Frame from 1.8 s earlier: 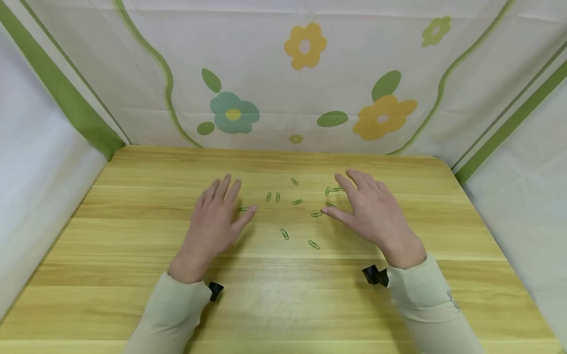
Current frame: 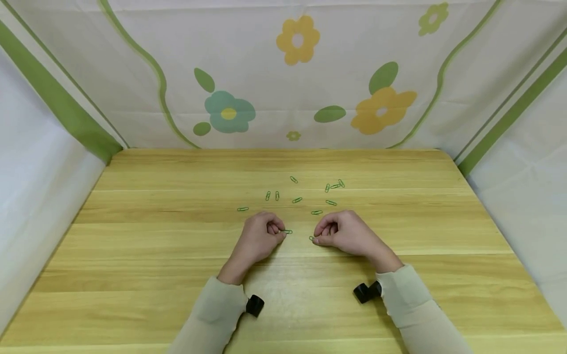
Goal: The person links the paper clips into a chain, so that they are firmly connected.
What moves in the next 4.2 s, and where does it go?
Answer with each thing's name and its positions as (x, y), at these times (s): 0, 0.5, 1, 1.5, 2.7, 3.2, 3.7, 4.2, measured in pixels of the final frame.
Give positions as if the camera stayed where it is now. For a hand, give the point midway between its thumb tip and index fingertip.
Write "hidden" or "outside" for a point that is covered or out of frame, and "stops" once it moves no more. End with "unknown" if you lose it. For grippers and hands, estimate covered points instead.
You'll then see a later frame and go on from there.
green paper clip: (288, 232) (289, 231) (289, 231) (286, 224) (290, 226) (290, 220) (287, 216) (285, 214)
green paper clip: (314, 239) (313, 238) (312, 239) (313, 240) (313, 239) (313, 239) (304, 221) (299, 211)
left hand: (283, 235) (284, 235) (284, 235) (284, 227) (286, 230) (286, 225) (283, 219) (282, 221)
right hand: (315, 242) (316, 242) (315, 243) (315, 243) (315, 243) (315, 241) (305, 222) (299, 209)

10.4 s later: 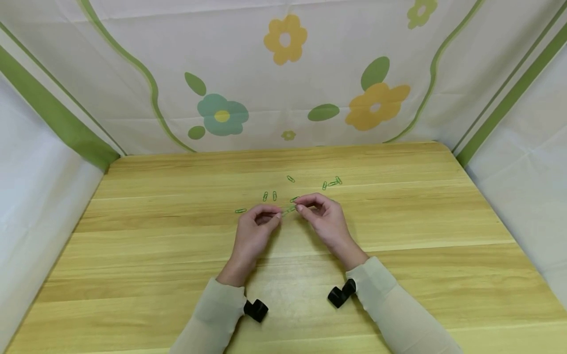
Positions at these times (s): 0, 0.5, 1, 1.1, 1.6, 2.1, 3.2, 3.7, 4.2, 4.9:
green paper clip: (292, 208) (291, 212) (276, 204) (276, 205) (275, 204) (275, 204) (282, 210) (283, 210) (282, 210) hidden
green paper clip: hidden hidden (315, 210) (315, 210) (312, 212) (312, 200) (292, 206) (288, 208) (289, 207) (291, 212)
right hand: (296, 206) (296, 206) (320, 200) (317, 205) (316, 213) (314, 201) (296, 207) stops

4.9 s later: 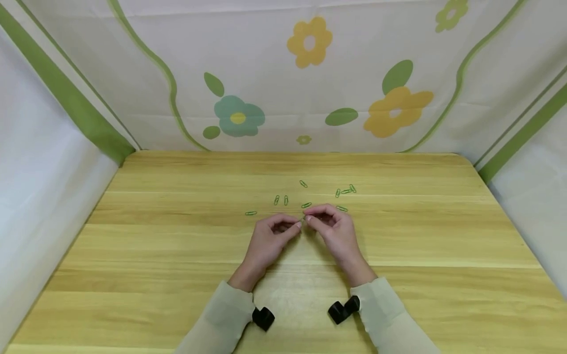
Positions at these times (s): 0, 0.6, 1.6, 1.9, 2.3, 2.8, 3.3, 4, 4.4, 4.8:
green paper clip: (304, 219) (290, 209) (290, 209) (290, 209) (290, 210) (293, 213) (296, 216) stops
green paper clip: (341, 207) (341, 207) (339, 207) (339, 203) (327, 207) (304, 210) (303, 211) (301, 214) (302, 212) (306, 212)
left hand: (302, 225) (288, 212) (288, 214) (289, 215) (289, 215) (293, 217) stops
right hand: (306, 215) (355, 199) (343, 209) (343, 205) (327, 207) (305, 212) (303, 212) (301, 215) (305, 215) (313, 209)

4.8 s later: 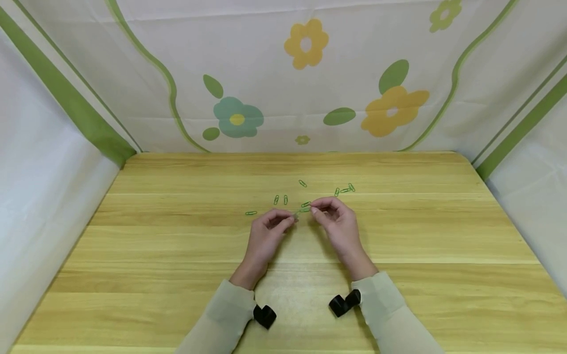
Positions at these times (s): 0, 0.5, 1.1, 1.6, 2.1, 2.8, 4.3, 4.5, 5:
green paper clip: (305, 210) (301, 217) (293, 212) (292, 212) (292, 214) (294, 214) hidden hidden hidden
green paper clip: (306, 205) (306, 205) (305, 206) (308, 208) (306, 205) (298, 209) (298, 212) (299, 215) (287, 196)
left hand: (295, 218) (300, 221) (292, 215) (291, 215) (292, 215) (294, 217) (292, 214) (297, 218) (284, 200)
right hand: (312, 208) (306, 213) (307, 208) (310, 210) (308, 209) (301, 212) (302, 211) (302, 212) (335, 189)

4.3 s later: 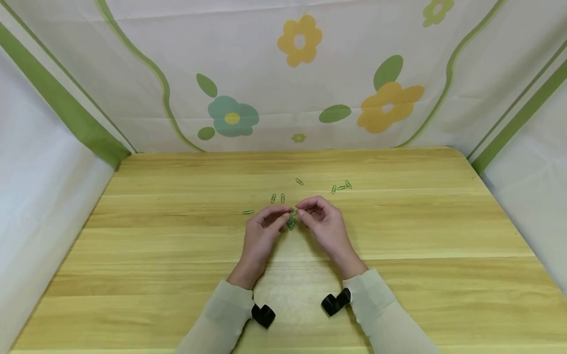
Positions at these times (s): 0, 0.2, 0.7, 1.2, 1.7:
green paper clip: (295, 210) (296, 214) (283, 194) (284, 201) (287, 204)
green paper clip: (334, 189) (334, 189) (334, 189) (331, 192) (321, 196)
left hand: (289, 213) (294, 217) (280, 199) (283, 206) (287, 207)
right hand: (299, 210) (299, 210) (332, 187) (334, 194) (323, 195)

